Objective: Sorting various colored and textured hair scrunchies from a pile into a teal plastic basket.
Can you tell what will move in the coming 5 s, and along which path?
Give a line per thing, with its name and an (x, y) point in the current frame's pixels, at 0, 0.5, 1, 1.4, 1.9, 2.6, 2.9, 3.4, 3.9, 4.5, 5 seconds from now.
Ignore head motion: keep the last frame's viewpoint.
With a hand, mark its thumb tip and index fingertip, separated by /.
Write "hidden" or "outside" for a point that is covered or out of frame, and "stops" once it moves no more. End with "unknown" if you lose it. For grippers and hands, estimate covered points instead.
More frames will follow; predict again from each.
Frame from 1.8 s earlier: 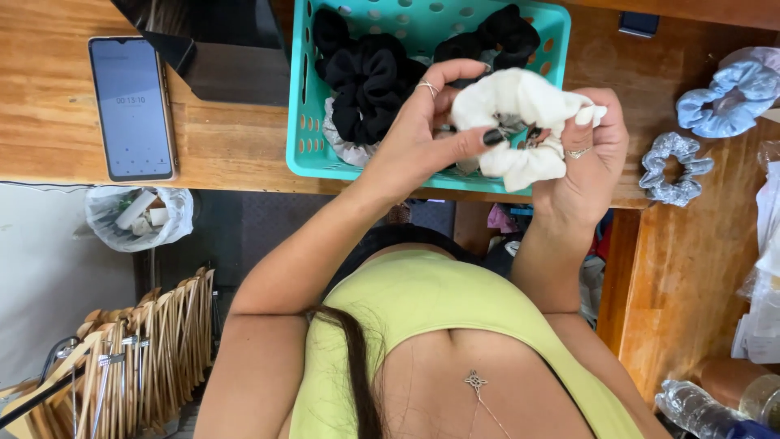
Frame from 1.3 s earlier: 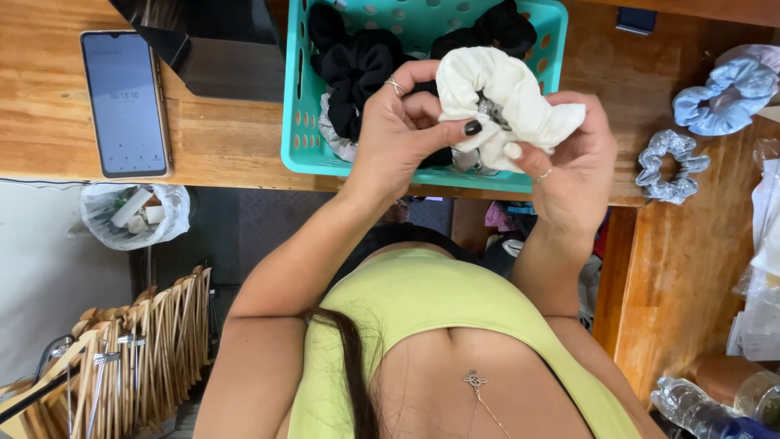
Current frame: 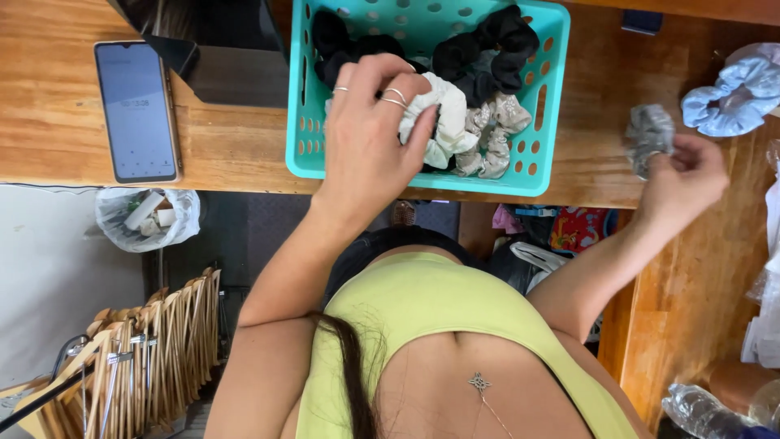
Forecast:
grey patterned scrunchie: (652, 139) (500, 137) (490, 131) (521, 102) (488, 123) (403, 101) (409, 100) (385, 93) stops
light blue scrunchie: (731, 98) (731, 98) (731, 98) (731, 98) (731, 98) (749, 89) (737, 88) (651, 88) (497, 141) (544, 117) (522, 132)
left hand: (428, 102)/(422, 89) (485, 143)/(483, 101) (467, 106)/(466, 86) (471, 128)/(449, 53) (459, 127)/(465, 55) (384, 80)/(357, 18) (386, 88)/(396, 68) (466, 121)/(460, 66) (492, 138)/(492, 119) (505, 163)/(485, 81) (489, 159)/(498, 85)
right hand: (662, 159)/(673, 138) (541, 150)/(554, 123) (519, 151)/(535, 127) (545, 133)/(568, 104) (507, 130)/(522, 106) (701, 91)/(765, 77) (663, 110)/(691, 107) (686, 116)/(697, 107) (492, 186)/(533, 111) (579, 122)/(585, 122) (540, 122)/(561, 120)

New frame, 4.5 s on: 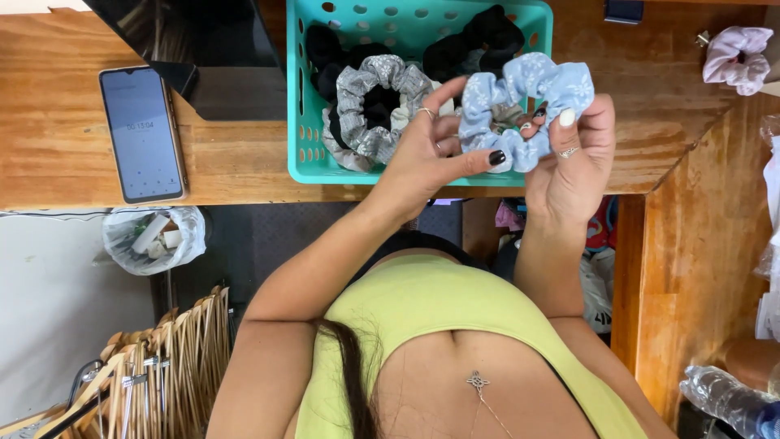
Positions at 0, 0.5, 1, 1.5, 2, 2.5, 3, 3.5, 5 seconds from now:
grey patterned scrunchie: (383, 106) (383, 106) (383, 106) (383, 106) (383, 106) (383, 106) (383, 106) (383, 106) (379, 80)
light blue scrunchie: (524, 110) (506, 126) (473, 120) stops
pink patterned scrunchie: (737, 59) (737, 59) (735, 55) (686, 71) (509, 132) (456, 126) (491, 102) (494, 106) (560, 81)
left hand: (493, 158)/(468, 82) (478, 156)/(480, 84) (463, 138)/(460, 128) (435, 113)/(433, 109) (493, 155)/(467, 49) (445, 104)/(434, 92) (465, 143)/(430, 57) (439, 115)/(406, 49) (392, 118)/(390, 98)
right hand: (561, 114)/(568, 113) (525, 117)/(545, 113) (702, 70)/(738, 46) (690, 99)/(699, 88) (554, 138)/(557, 125) (479, 174)/(495, 91) (487, 140)/(530, 89) (505, 143)/(538, 85) (576, 79)/(579, 65)

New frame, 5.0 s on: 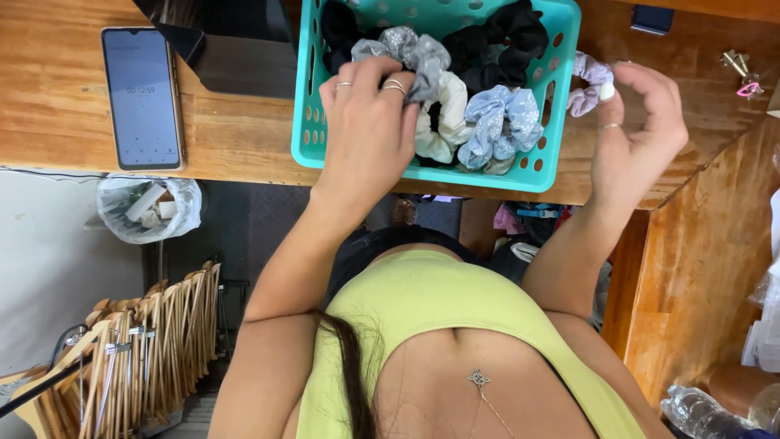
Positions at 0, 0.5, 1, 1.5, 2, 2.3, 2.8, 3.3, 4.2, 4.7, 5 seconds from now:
white scrunchie: (444, 117) (444, 117) (444, 117) (444, 117) (444, 117) (444, 117) (449, 115) (453, 94) (518, 103) (694, 64) (635, 131)
grey patterned scrunchie: (405, 63) (512, 141) (625, 134) (581, 139) stops
light blue scrunchie: (501, 126) (501, 126) (501, 126) (518, 118) (497, 128) (600, 93) (654, 88) (653, 78) stops
left hand: (412, 106)/(412, 84) (454, 122)/(482, 100) (466, 122)/(462, 109) (488, 128)/(481, 119) (456, 106)/(459, 103) (465, 115)/(461, 76) (426, 112)/(440, 56) (420, 98)/(423, 83) (464, 124)/(461, 38) (432, 109)/(416, 29) (418, 96)/(409, 59)
right hand: (608, 83)/(614, 69) (564, 142)/(578, 119) (647, 120)/(662, 110) (638, 98)/(648, 88) (536, 126)/(551, 102) (636, 90)/(664, 88) (679, 101)/(692, 96) (688, 72)/(720, 64) (536, 118)/(563, 92) (716, 82)/(716, 82) (655, 139)/(652, 149)

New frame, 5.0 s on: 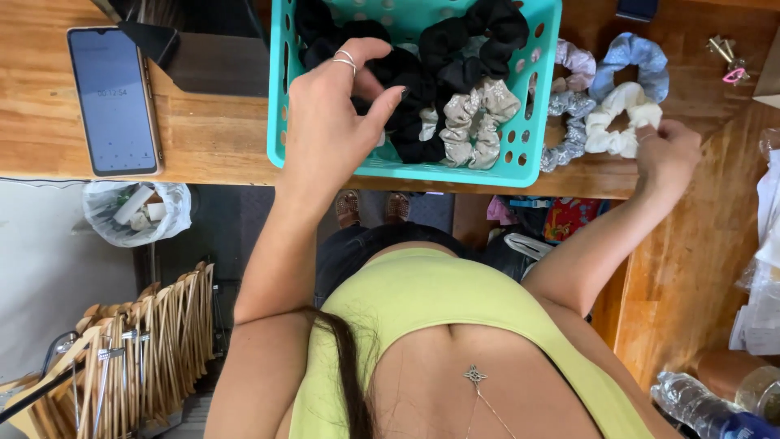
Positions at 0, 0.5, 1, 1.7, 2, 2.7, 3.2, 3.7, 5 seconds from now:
black scrunchie: (474, 43) (474, 43) (486, 56) (480, 110) (543, 110) (698, 77) (654, 94) stops
beige satin scrunchie: (477, 123) (477, 123) (477, 123) (477, 123) (477, 123) (477, 123) (477, 123) (469, 115) (581, 80)
black scrunchie: (414, 119) (414, 119) (414, 119) (414, 119) (414, 119) (414, 119) (414, 119) (414, 119) (434, 110)
left hand: (398, 91)/(386, 52) (400, 91)/(394, 81) (424, 104)/(405, 45) (420, 93)/(410, 35) (459, 121)/(450, 41) (403, 109)/(399, 69) (413, 122)/(406, 73) (450, 148)/(423, 60) (399, 122)/(418, 125)
right hand: (644, 126)/(640, 136) (555, 24)/(564, 36) (529, 62)/(537, 59) (576, 93)/(570, 79) (620, 96)/(623, 83) (706, 105)/(717, 69) (507, 92)/(513, 62) (495, 125)/(507, 96) (593, 75)/(617, 52)

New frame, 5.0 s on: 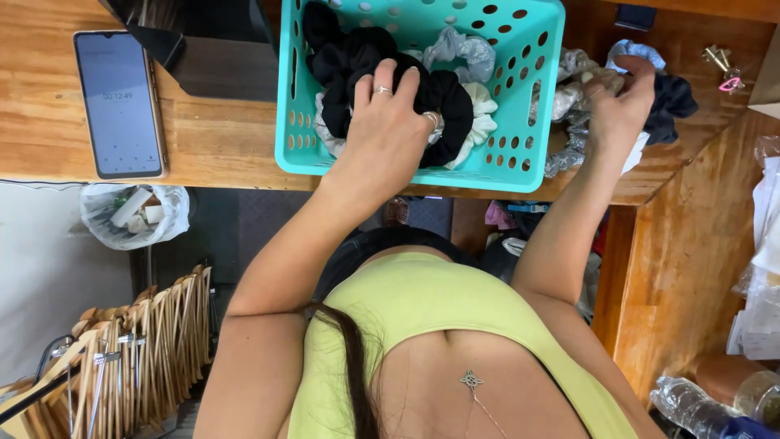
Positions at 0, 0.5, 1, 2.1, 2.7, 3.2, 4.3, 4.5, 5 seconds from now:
beige satin scrunchie: (583, 88) (602, 88) hidden hidden hidden hidden hidden hidden hidden
black scrunchie: (441, 116) (473, 117) (501, 109) (580, 94) (595, 98) hidden hidden hidden hidden
black scrunchie: (353, 76) (353, 76) (353, 76) (379, 75) (451, 113) (470, 110) (605, 77) stops
black scrunchie: (321, 26) (321, 26) (321, 26) (321, 26) (321, 26) (321, 26) (309, 29) (314, 37) (450, 93)
black scrunchie: hidden hidden hidden hidden (362, 54) (362, 54) (396, 79) (405, 80) (429, 140)
left hand: (404, 127)/(422, 130) (458, 121)/(470, 106) (470, 140)/(445, 21) (391, 115)/(353, 59) (436, 109)/(439, 93) (417, 112)/(419, 37) (363, 86)/(385, 75) (381, 71)/(385, 90) (427, 72)/(434, 70)
right hand: (594, 82)/(618, 61) (498, 139)/(549, 45) (523, 100)/(538, 63) (561, 118)/(563, 76) (508, 134)/(543, 40) (569, 108)/(574, 75) (629, 88)/(658, 72) (645, 76)/(672, 54) (468, 99)/(480, 44)

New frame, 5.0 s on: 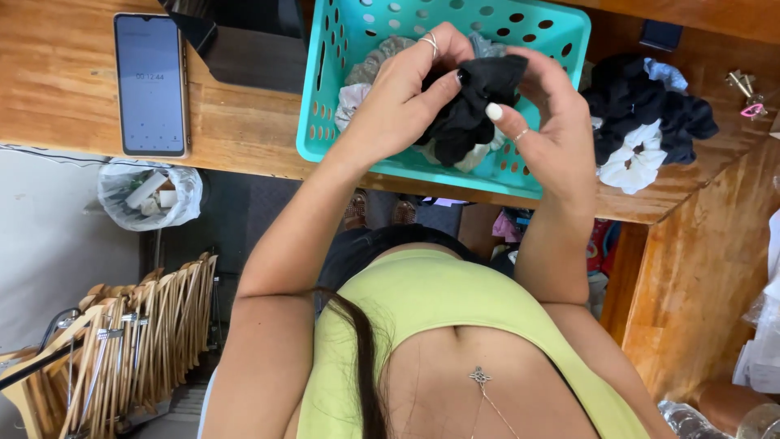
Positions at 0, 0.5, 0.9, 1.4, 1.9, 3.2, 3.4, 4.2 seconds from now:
black scrunchie: (478, 98) (507, 92) (612, 138) (679, 107) (688, 106) hidden hidden hidden
black scrunchie: (453, 141) (452, 140) (431, 97) (442, 117) (469, 93) (684, 114) stops
pale pink satin scrunchie: (352, 106) (352, 106) (352, 106) (352, 106) (352, 106) (400, 126) (409, 123) (468, 105)
left hand: (457, 76)/(464, 74) (442, 66)/(453, 66) (502, 139)/(527, 72) (429, 122)/(424, 85) (450, 82)/(452, 82) (389, 119)/(384, 121) (371, 117)/(385, 129) (462, 119)/(465, 67)
right hand: (494, 105)/(509, 53) (570, 91)/(576, 83) (658, 101)/(681, 94) (664, 112)/(665, 98) (524, 129)/(561, 73) (660, 122)/(671, 102) (659, 125)/(664, 103) (499, 108)/(524, 79)

